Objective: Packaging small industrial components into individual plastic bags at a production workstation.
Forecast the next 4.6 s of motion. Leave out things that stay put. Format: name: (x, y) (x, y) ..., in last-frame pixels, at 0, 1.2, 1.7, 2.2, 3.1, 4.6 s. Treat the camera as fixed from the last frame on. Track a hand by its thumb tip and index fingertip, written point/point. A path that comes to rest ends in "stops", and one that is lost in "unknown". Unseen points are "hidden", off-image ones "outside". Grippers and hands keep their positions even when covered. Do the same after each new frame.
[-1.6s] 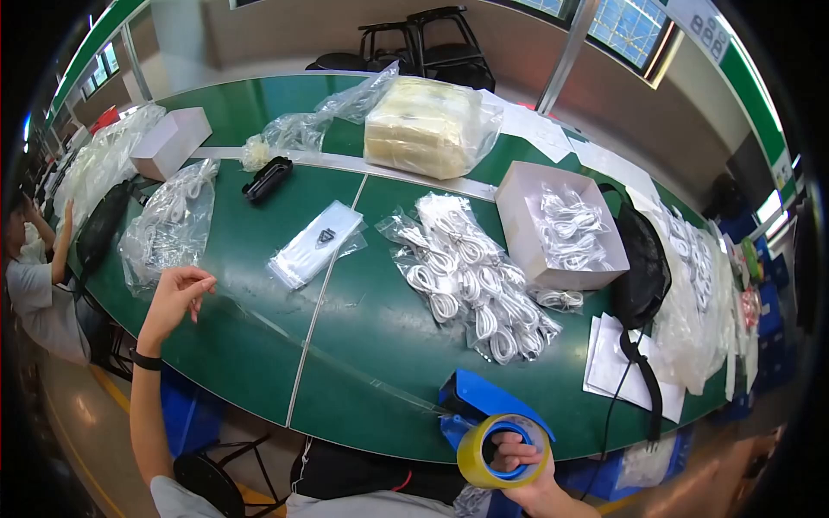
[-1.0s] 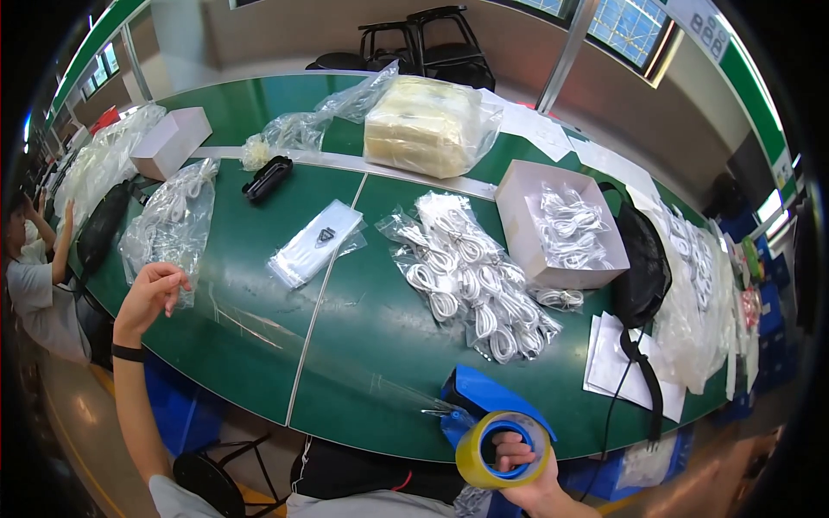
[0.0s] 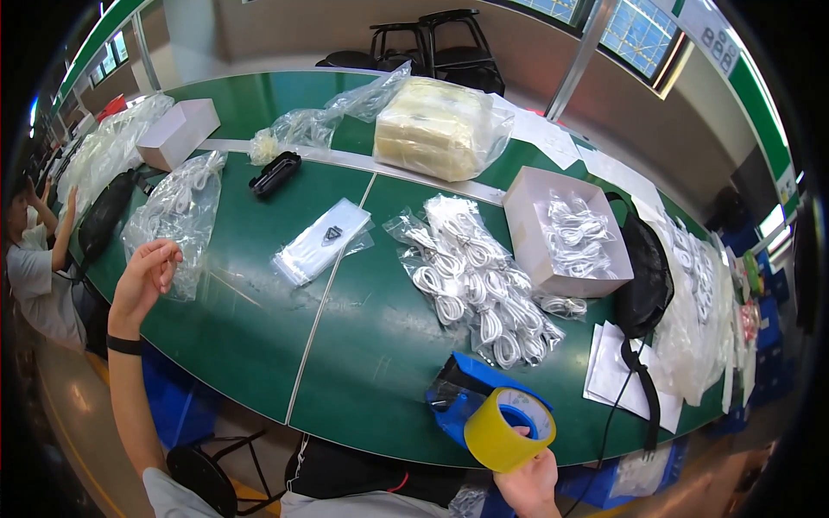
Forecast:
blue tape dispenser with yellowish roll: (492, 414) (496, 393) (500, 392) (485, 388) (483, 394) (497, 386)
strip of clear tape: (298, 326) (303, 338) (305, 338) (301, 346) (298, 366) (303, 353)
left hand: (165, 245)/(174, 252) (174, 279)/(184, 286) (175, 276)/(184, 281) (163, 278)/(171, 280) (137, 290)/(147, 288) (205, 308)/(208, 294)
right hand: (527, 438)/(519, 430) (554, 406)/(536, 397) (552, 474)/(545, 480) (506, 417)/(504, 364) (508, 420)/(498, 370) (509, 413)/(523, 364)

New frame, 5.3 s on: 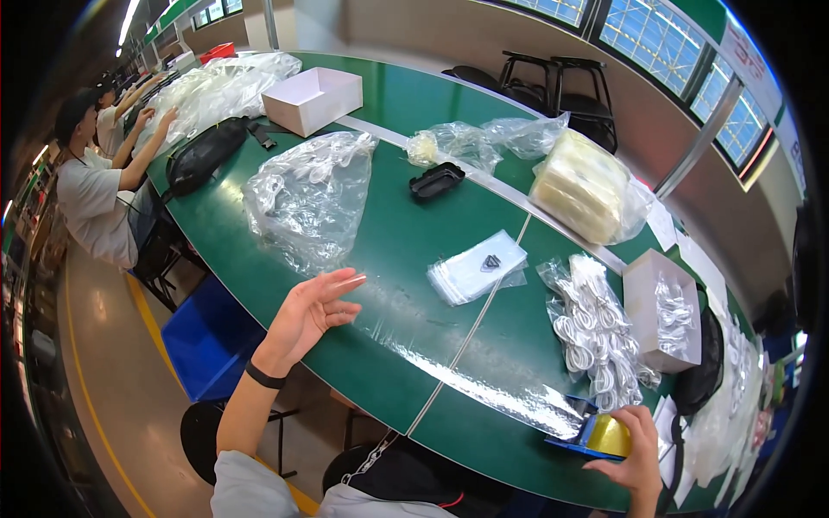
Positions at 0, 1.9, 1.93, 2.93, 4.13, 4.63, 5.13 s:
blue tape dispenser with yellowish roll: (592, 431) (572, 428) stops
left hand: (319, 271)/(351, 270) (294, 256)/(401, 293) (295, 256)/(402, 293) (321, 268)/(393, 282) (368, 332)/(361, 323) (365, 326)/(357, 323) (361, 326)/(352, 321)
right hand: (586, 463)/(617, 417) (425, 300)/(398, 275) (424, 302)/(398, 276) (417, 305)/(398, 295) (389, 312)/(386, 302) (376, 307)/(382, 303) (374, 306)/(384, 301)

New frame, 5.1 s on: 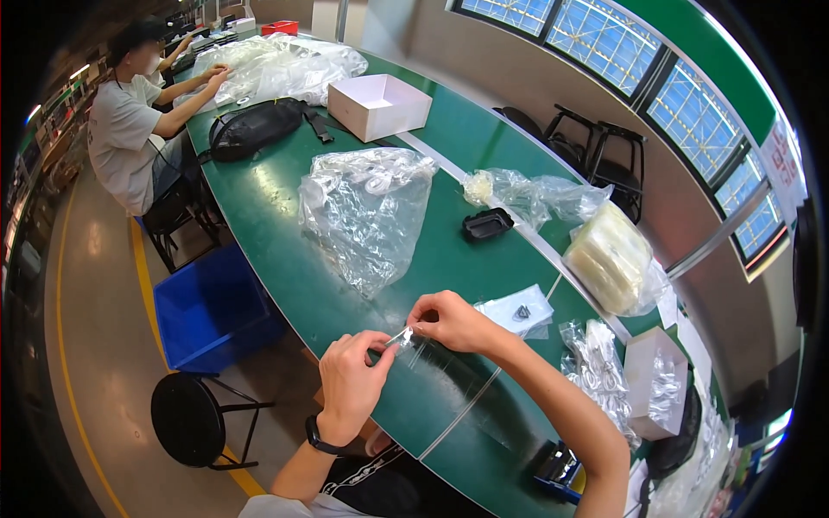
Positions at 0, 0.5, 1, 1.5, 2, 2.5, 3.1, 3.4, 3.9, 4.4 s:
left hand: (392, 346)/(385, 340) (394, 344)/(382, 337) (392, 342)/(380, 341) (395, 340)/(376, 340) (392, 343)/(375, 328) (388, 337)/(378, 325) (378, 344)/(374, 334) (367, 346)/(365, 336) (419, 424)/(446, 378) (445, 422)/(458, 354)
right hand: (407, 330)/(414, 327) (409, 331)/(411, 326) (401, 329)/(409, 323) (399, 332)/(409, 322) (407, 339)/(425, 305) (400, 335)/(426, 305) (413, 322)/(439, 305) (440, 331)/(460, 318) (582, 491)/(611, 453) (582, 507)/(608, 469)

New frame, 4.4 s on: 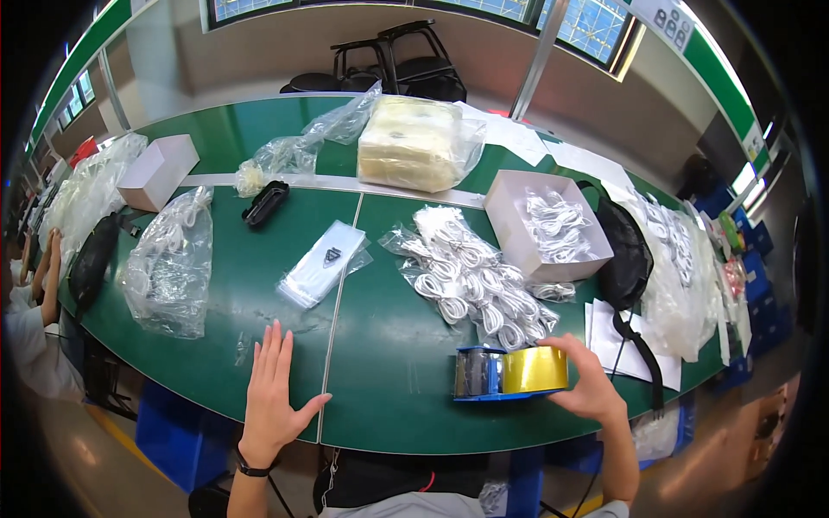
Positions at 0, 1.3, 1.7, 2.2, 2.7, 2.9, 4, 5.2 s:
left hand: (329, 396)/(289, 334) (268, 394)/(212, 339) (222, 357)/(195, 328) (214, 360)/(195, 331) (242, 366)/(237, 339) (258, 378)/(236, 338) (254, 385)/(224, 337) (263, 383)/(241, 338)
right hand: (547, 395)/(543, 345) (544, 415)/(573, 338) (561, 404)/(588, 338) (539, 396)/(565, 340) (548, 393)/(573, 340) (547, 407)/(585, 343) (557, 404)/(593, 350) (569, 404)/(596, 357)

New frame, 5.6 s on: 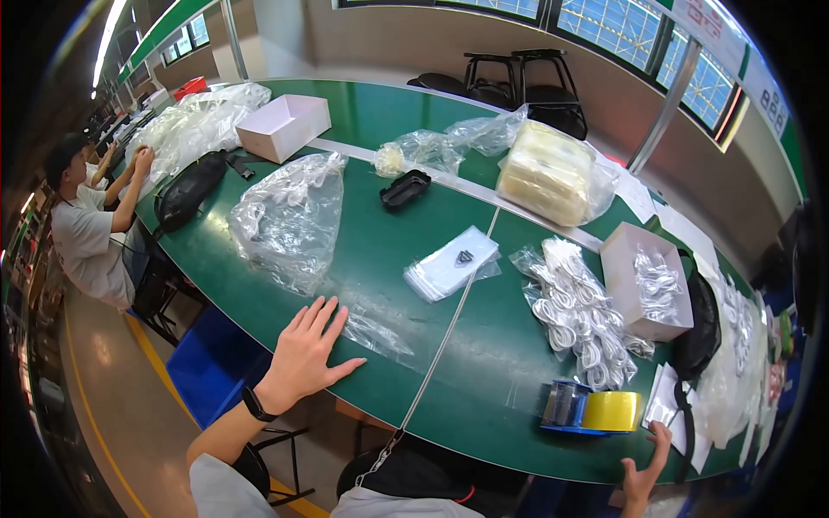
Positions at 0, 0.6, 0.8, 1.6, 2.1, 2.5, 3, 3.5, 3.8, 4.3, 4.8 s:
small clear bag with component: hidden hidden hidden hidden hidden hidden (653, 284) (571, 258) (575, 213) (429, 204) (426, 232)
left hand: (359, 357)/(345, 308) (358, 385)/(359, 351) (371, 387)/(366, 339) (379, 370)/(350, 319) (372, 379)/(345, 328) (345, 393)/(339, 363) (439, 414)/(451, 402) (445, 365)/(460, 337) (452, 291)/(459, 264) (420, 191)/(438, 188) (425, 196)/(437, 208)
right hand: (624, 458)/(656, 423) (629, 456)/(658, 422) (630, 456)/(655, 423) (633, 459)/(653, 427) (636, 462)/(652, 430) (672, 419)/(676, 400) (658, 287)/(662, 271) (566, 275)/(574, 266) (567, 227)/(575, 222) (423, 219)/(441, 206) (438, 189)/(442, 194)

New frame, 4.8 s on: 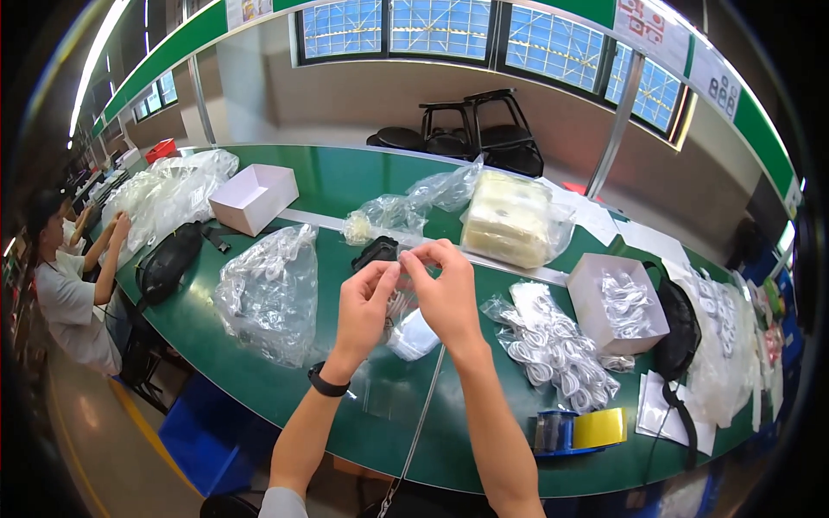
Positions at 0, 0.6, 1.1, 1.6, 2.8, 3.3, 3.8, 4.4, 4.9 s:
small clear bag with component: (399, 298) (408, 308) (407, 309) (398, 302) hidden (332, 289) (338, 282) (429, 316) (464, 358)
left hand: (394, 266)/(406, 274) (405, 283)/(401, 274) (399, 274)/(406, 266) (395, 272)/(399, 263) (403, 288)/(401, 279) (322, 245)/(328, 247) (324, 245)/(328, 246) (417, 295)/(418, 297) (449, 333)/(456, 321)
right hand: (405, 258)/(410, 260) (413, 260)/(426, 267) (417, 264)/(425, 265) (408, 269)/(409, 260) (411, 278)/(414, 275) (416, 284)/(417, 282) (349, 411)/(349, 404) (430, 343)/(459, 311) (474, 336)/(475, 334)

